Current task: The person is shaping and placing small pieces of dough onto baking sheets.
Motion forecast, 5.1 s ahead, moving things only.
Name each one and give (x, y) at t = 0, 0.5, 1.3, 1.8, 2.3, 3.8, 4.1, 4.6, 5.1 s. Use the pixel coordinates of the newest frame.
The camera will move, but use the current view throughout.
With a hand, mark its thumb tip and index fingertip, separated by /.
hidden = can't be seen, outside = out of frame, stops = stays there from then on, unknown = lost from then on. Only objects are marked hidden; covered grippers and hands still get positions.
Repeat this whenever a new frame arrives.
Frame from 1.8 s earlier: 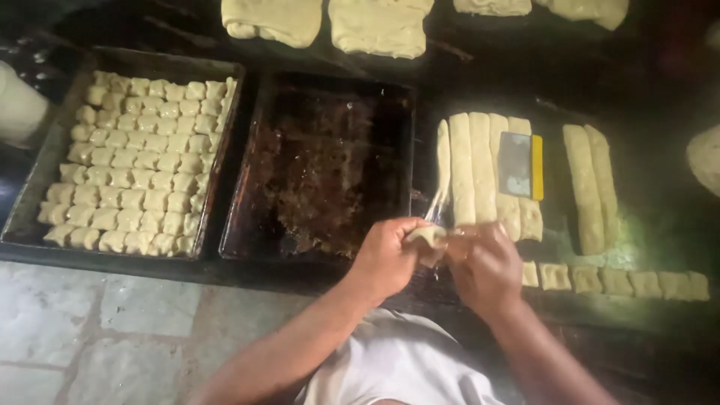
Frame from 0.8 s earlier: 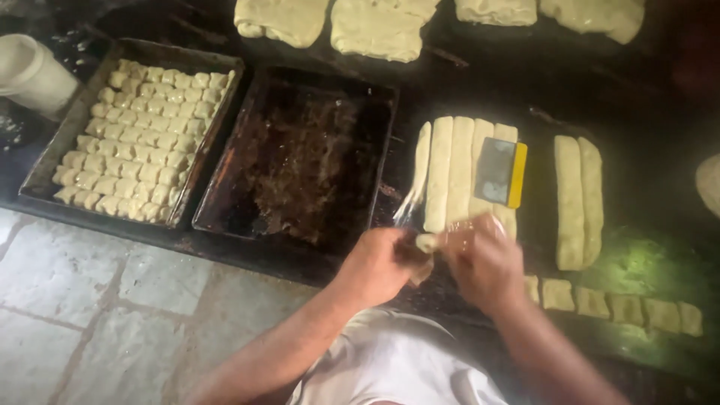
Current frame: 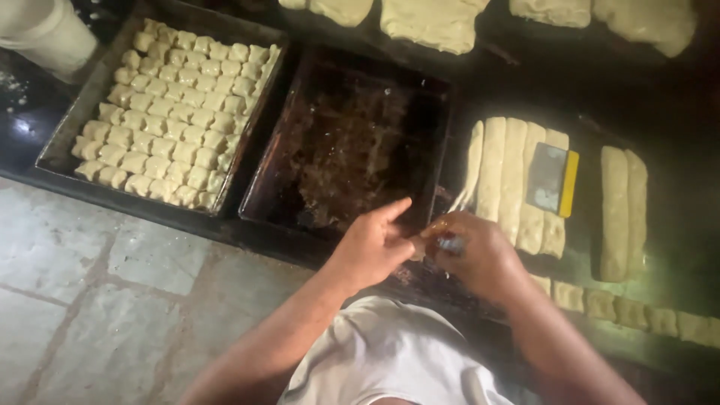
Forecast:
small dough piece: (417, 246) (393, 232) stops
small dough piece: hidden hidden (527, 284) (393, 209) (436, 236) (436, 230) (414, 221) (371, 231) (381, 229)
left hand: (410, 243)/(409, 205) (395, 234)/(397, 224) (448, 253)/(451, 235) (393, 217)/(398, 208) (430, 241)/(443, 230) (431, 233)/(441, 216) (411, 223)/(415, 212) (357, 205)/(362, 195) (377, 233)/(381, 230)
right hand: (435, 257)/(427, 230) (451, 224)/(440, 212) (536, 289)/(537, 281) (472, 204)/(466, 197) (454, 252)/(459, 241) (438, 268)/(456, 248) (429, 224)/(426, 207) (398, 238)/(388, 230) (526, 236)/(528, 228)

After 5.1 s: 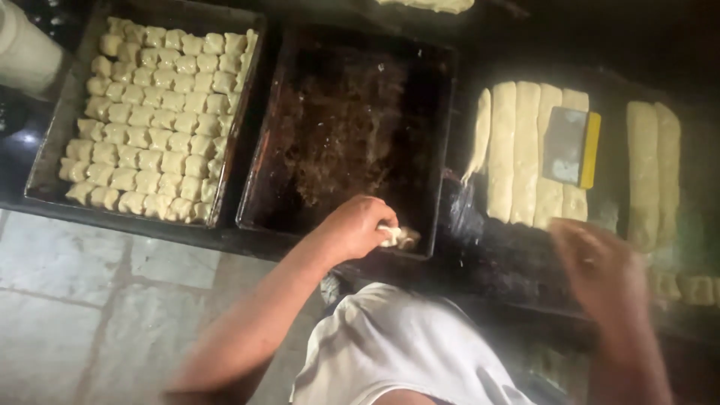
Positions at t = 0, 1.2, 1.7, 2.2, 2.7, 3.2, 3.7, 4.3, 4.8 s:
small dough piece: (389, 235) (370, 236) stops
small dough piece: hidden (456, 247) (383, 200) (457, 237) (478, 250) (455, 249) (445, 255) (403, 241) (362, 224)
left hand: (386, 235)/(389, 231) (453, 254)/(450, 241) (387, 212)/(380, 190) (461, 257)/(457, 248) (476, 254)/(489, 243) (452, 262)/(432, 270) (446, 273)/(440, 239) (404, 244)/(408, 232) (317, 200)/(316, 177)
right hand: (550, 233)/(552, 222) (478, 246)/(477, 243) (470, 163)/(463, 154) (465, 240)/(463, 222) (497, 275)/(504, 263) (564, 283)/(566, 277) (446, 234)/(444, 225) (417, 242)/(407, 218) (378, 232)/(372, 207)

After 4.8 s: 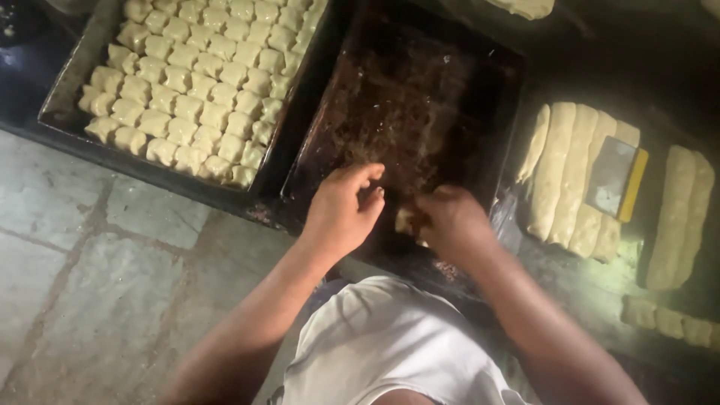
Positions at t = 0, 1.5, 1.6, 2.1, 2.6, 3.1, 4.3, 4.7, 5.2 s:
small dough piece: (639, 312) (587, 304) (543, 281) (411, 208) (498, 242) (545, 262) (486, 261) (394, 213) (374, 213)
left hand: (381, 192)/(384, 168) (521, 282)/(525, 261) (528, 289)/(523, 253) (405, 218)/(414, 208) (499, 258)/(496, 247) (526, 244)/(542, 247) (466, 262)/(462, 259) (369, 211)/(359, 170) (365, 210)/(367, 206)
right hand: (424, 231)/(421, 205) (588, 312)/(597, 305) (544, 291)/(542, 282) (504, 166)/(504, 165) (505, 221)/(512, 212) (525, 277)/(545, 260) (492, 260)/(487, 231) (407, 205)/(406, 189) (464, 202)/(461, 185)

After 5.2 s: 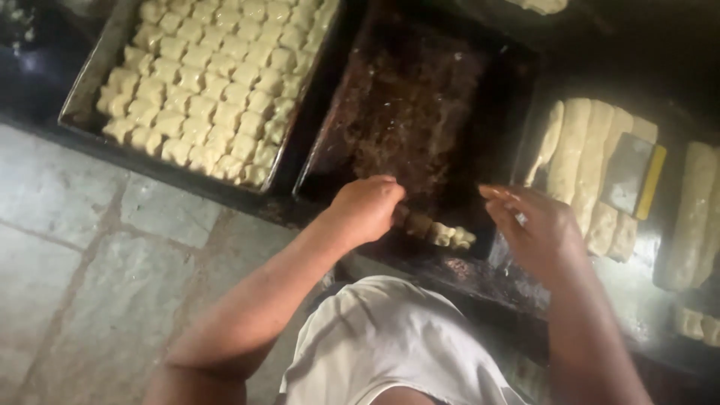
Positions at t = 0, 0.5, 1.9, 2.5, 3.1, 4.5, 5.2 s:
small dough piece: (691, 324) hidden (533, 260) (528, 255) (458, 210) (520, 263) (522, 223)
left hand: (386, 210)/(389, 205) (421, 200)/(417, 189) (540, 261)/(545, 252) (535, 265)/(547, 250) (474, 224)/(476, 197) (534, 265)/(516, 202) (364, 196)/(363, 167)
right hand: (491, 205)/(488, 187) (707, 315)/(701, 303) (544, 263)/(547, 248) (543, 292)/(558, 274) (526, 193)/(515, 184) (535, 262)/(533, 246) (540, 226)/(539, 212)

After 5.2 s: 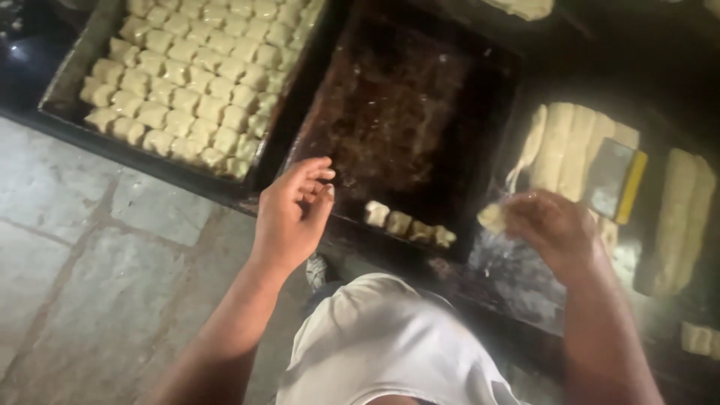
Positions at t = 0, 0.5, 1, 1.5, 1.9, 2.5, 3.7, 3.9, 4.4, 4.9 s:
small dough piece: (493, 217) (349, 202) (346, 202) (337, 199) stops
small dough piece: (696, 339) (696, 339) (696, 339) (696, 339) (637, 327) (428, 194) (518, 257) (541, 261) (505, 267) (518, 279)
left hand: (328, 187)/(326, 158) (341, 197)/(346, 187) (347, 196)/(354, 192) (357, 185)/(352, 171) (513, 254)/(516, 244) (431, 199)/(432, 181) (514, 246)/(520, 236) (547, 279)/(533, 265) (485, 275)/(471, 273) (505, 288)/(502, 292)
right hand: (508, 219)/(507, 205) (387, 189)/(380, 177) (555, 253)/(553, 243) outside (652, 337)/(664, 333) (500, 169)/(500, 161) (524, 280)/(530, 270) (549, 254)/(544, 237) (630, 316)/(635, 285) (512, 268)/(517, 253)

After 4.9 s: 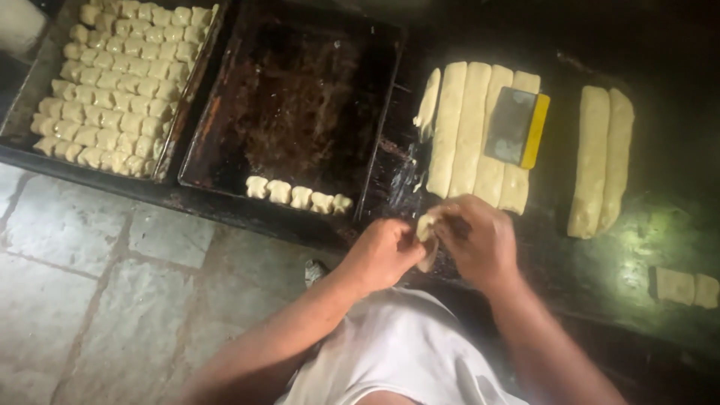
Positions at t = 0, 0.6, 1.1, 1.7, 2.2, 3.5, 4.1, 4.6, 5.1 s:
small dough piece: (426, 234) (416, 226) (407, 216) (297, 179) (257, 192) (233, 184) stops
small dough piece: (675, 286) (675, 286) (675, 286) hidden hidden (644, 290) (470, 249) (464, 251) (439, 255)
left hand: (425, 247)/(427, 253) (404, 233)/(411, 222) (260, 183)/(252, 150) (193, 168)/(186, 151) (240, 188)/(248, 185) (433, 222)/(438, 205) (466, 243)/(480, 241) (482, 264)/(472, 248) (426, 263)/(411, 262)
right hand: (434, 227)/(438, 212) (416, 229)/(411, 202) (419, 208)/(419, 195) (284, 174)/(296, 164) (330, 165)/(331, 155) (654, 298)/(663, 285) (478, 266)/(490, 234) (483, 244)/(478, 230) (465, 259)/(465, 237)

